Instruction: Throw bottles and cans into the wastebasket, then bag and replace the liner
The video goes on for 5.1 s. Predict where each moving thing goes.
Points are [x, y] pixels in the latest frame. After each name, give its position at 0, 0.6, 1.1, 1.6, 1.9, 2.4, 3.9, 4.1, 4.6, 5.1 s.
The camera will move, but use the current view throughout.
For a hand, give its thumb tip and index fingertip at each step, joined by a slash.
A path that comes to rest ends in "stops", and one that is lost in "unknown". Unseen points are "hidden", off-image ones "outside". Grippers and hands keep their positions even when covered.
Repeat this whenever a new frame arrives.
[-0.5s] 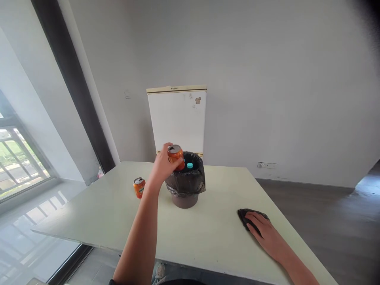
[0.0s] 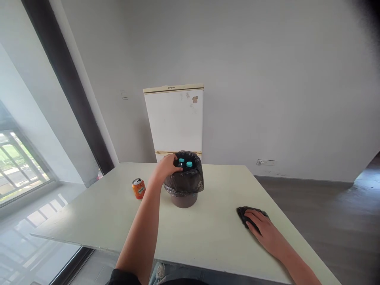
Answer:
orange soda can: [139, 188] [139, 188] [135, 185] [158, 153] [178, 160] [181, 164] hidden hidden hidden hidden
filled black trash bag: [185, 174] [185, 174] [185, 174] [185, 174] [185, 174] [185, 174] [175, 168] [177, 165] [178, 156] [181, 158]
left hand: [158, 169]/[153, 161] [113, 179]/[104, 179] [118, 183]/[109, 181] [139, 151]/[129, 144] [159, 164]/[152, 155] [159, 170]/[151, 161] [119, 163]/[124, 164] [120, 158]/[124, 158] [120, 146]/[117, 141] [126, 154]/[128, 152]
right hand: [224, 224]/[221, 217] [224, 224]/[221, 217] [224, 224]/[221, 217] [224, 224]/[221, 217] [224, 224]/[221, 217] [224, 224]/[221, 217] [179, 179]/[181, 182] [188, 172]/[189, 172] [198, 141]/[202, 129] [202, 152]/[207, 143]

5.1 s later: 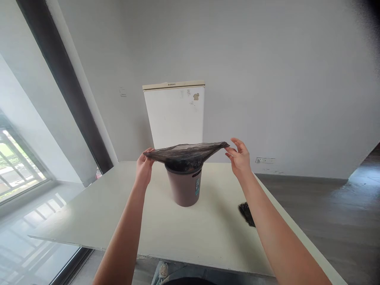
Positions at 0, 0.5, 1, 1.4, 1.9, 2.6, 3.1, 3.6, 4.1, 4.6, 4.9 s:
left hand: [128, 152]/[129, 150] [136, 180]/[137, 159] [137, 142]/[139, 145] [142, 135]/[143, 142] [162, 147]/[162, 152] [162, 148]/[163, 145] [158, 148]/[159, 149] [153, 145]/[154, 143] [157, 145]/[158, 147] [160, 151]/[160, 154] [152, 146]/[152, 148]
right hand: [204, 150]/[209, 141] [193, 158]/[187, 154] [191, 136]/[191, 143] [177, 148]/[173, 143] [167, 146]/[168, 146] [162, 154]/[168, 149] [164, 157]/[159, 152] [159, 158]/[160, 150] [164, 155]/[159, 151] [162, 153]/[161, 156] [167, 151]/[167, 153]

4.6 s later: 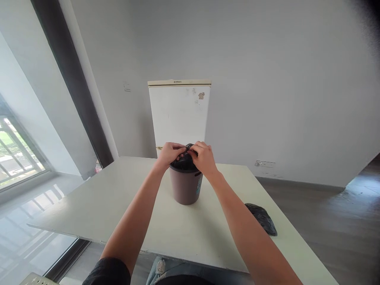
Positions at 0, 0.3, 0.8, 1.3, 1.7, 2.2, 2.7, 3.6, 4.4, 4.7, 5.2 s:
left hand: [165, 149]/[164, 152] [157, 144]/[156, 146] [152, 147]/[152, 146] [145, 152]/[145, 152] [145, 150]/[144, 150] [145, 144]/[147, 146] [144, 180]/[145, 182] [149, 187]/[148, 174] [160, 198]/[152, 175] stops
right hand: [166, 151]/[165, 154] [171, 150]/[171, 152] [179, 150]/[180, 153] [186, 155]/[186, 158] [189, 157]/[189, 160] [158, 145]/[161, 149] [152, 125]/[157, 129] [154, 122]/[158, 129] [167, 123]/[170, 130] [158, 136]/[161, 137] [167, 166]/[165, 164]

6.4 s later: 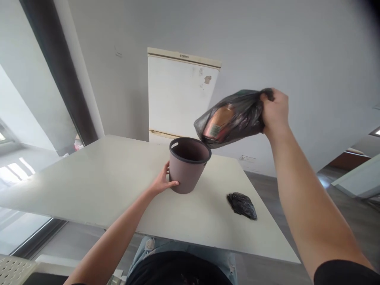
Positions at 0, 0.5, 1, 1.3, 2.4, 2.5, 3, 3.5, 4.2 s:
filled black trash bag: [230, 119] [238, 156] [229, 168] stops
spare black bin liner: [242, 205] [242, 205] [242, 205] [242, 205] [249, 207] [248, 208] [250, 198] [237, 219] hidden
left hand: [155, 184]/[147, 161] [153, 182]/[146, 161] [152, 182]/[146, 162] [152, 182]/[146, 162] [150, 180]/[145, 161] [145, 174]/[142, 159] [145, 180]/[144, 180] [153, 180]/[153, 180] [168, 190]/[165, 183]
right hand: [237, 93]/[233, 100] [235, 144]/[233, 147] [220, 158]/[220, 161] [217, 163]/[217, 165] [216, 210]/[216, 202] [219, 205]/[217, 203] [211, 197]/[205, 191] [186, 216]/[185, 213] [202, 195]/[198, 198]

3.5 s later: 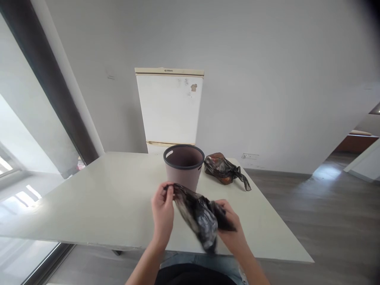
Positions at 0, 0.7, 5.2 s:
spare black bin liner: [200, 215] [198, 230] [178, 189]
left hand: [148, 187]/[150, 188] [162, 196]/[161, 189] [151, 215]/[156, 192]
right hand: [186, 221]/[185, 218] [198, 197]/[195, 201] [163, 167]/[163, 168]

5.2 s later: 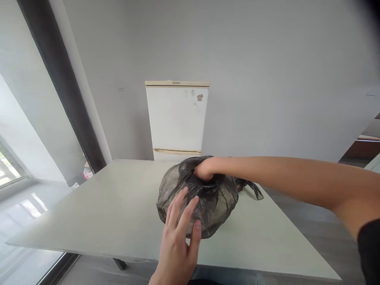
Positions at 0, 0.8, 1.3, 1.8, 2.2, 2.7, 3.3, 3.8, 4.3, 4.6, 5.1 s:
spare black bin liner: [198, 196] [196, 188] [195, 187] [198, 186] [201, 189] [199, 189] [199, 186] [197, 192] [197, 189] [196, 188] [200, 185]
mauve plastic wastebasket: [197, 198] [197, 198] [197, 198] [197, 198] [197, 198] [197, 198] [197, 198] [197, 198] [197, 198] [197, 198] [200, 190]
left hand: [170, 223]/[175, 199] [154, 177]/[155, 177] unknown
right hand: [174, 175]/[175, 175] [165, 156]/[165, 159] [174, 150]/[173, 162] [194, 162]/[188, 168] [205, 168]/[202, 176] [196, 179]/[195, 181] [197, 162]/[192, 166] unknown

